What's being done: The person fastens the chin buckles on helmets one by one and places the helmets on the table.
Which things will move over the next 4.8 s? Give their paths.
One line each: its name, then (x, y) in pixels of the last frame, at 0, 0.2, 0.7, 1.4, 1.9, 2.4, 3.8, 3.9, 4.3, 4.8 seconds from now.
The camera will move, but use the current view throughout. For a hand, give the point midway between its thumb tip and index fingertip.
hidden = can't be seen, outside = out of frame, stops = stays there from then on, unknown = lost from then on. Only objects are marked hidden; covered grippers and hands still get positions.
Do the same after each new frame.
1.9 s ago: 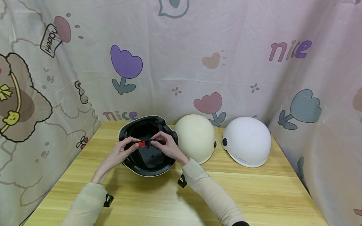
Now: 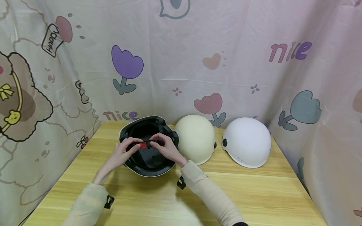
left hand: (137, 145) (137, 145) (135, 148) (129, 143) (121, 139) (120, 144) (114, 142) (114, 142) (111, 141) (112, 141)
right hand: (145, 143) (145, 142) (147, 141) (154, 142) (159, 141) stops

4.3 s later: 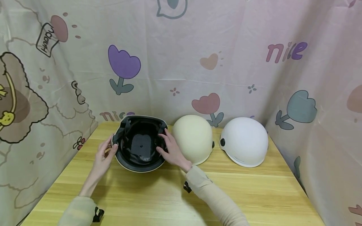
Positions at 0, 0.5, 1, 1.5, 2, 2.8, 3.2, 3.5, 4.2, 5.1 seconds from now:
left hand: (109, 142) (109, 142) (109, 143) (110, 144) (108, 142) (115, 139) (118, 138) (118, 138) stops
right hand: (154, 142) (156, 140) (158, 136) (158, 134) (154, 136) (148, 136) (136, 132) (131, 132) (125, 135) (131, 130)

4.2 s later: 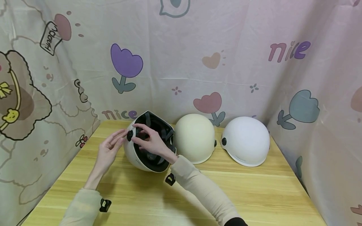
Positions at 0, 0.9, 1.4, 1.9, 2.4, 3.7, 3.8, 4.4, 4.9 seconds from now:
white helmet: (149, 142) (142, 142) (137, 139) (136, 138) (136, 138) (139, 140) stops
right hand: (127, 133) (133, 129) (137, 127) (142, 127) (147, 126) (156, 132) (155, 132) (153, 131) (152, 133)

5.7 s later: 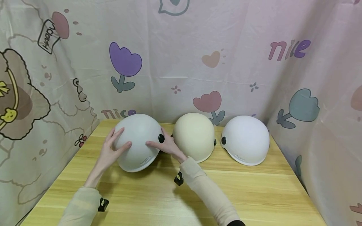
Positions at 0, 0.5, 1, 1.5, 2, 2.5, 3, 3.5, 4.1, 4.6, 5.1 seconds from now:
right hand: (147, 133) (147, 134) (150, 138) (148, 138) (149, 137) (151, 138) (148, 140) stops

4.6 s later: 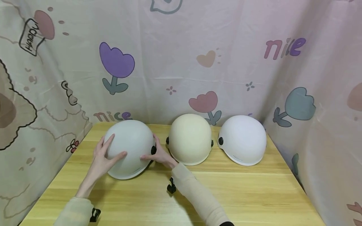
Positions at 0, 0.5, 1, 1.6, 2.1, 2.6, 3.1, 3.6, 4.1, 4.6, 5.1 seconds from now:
white helmet: (129, 149) (129, 150) (127, 147) (125, 142) stops
left hand: (112, 145) (114, 146) (113, 143) (111, 138) (110, 135) (110, 135) (109, 136) (110, 139) (113, 143) (116, 147) (123, 150)
right hand: (142, 144) (142, 144) (140, 142) (137, 140) (137, 138) (139, 139) (141, 139) (145, 139) (147, 140) (154, 140) (166, 138)

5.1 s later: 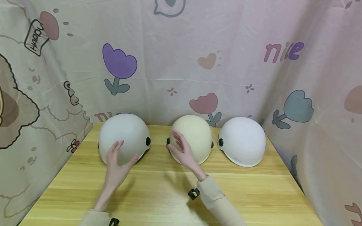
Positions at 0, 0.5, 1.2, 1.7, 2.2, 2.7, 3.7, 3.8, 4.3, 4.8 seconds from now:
left hand: (124, 150) (140, 153) (155, 151) (160, 151) (162, 150) (164, 149) (170, 142) (170, 142) (170, 143) (170, 146)
right hand: (167, 138) (181, 138) (200, 138) (206, 140) (207, 141) (206, 142) (205, 140) (205, 140) (204, 141) (205, 144)

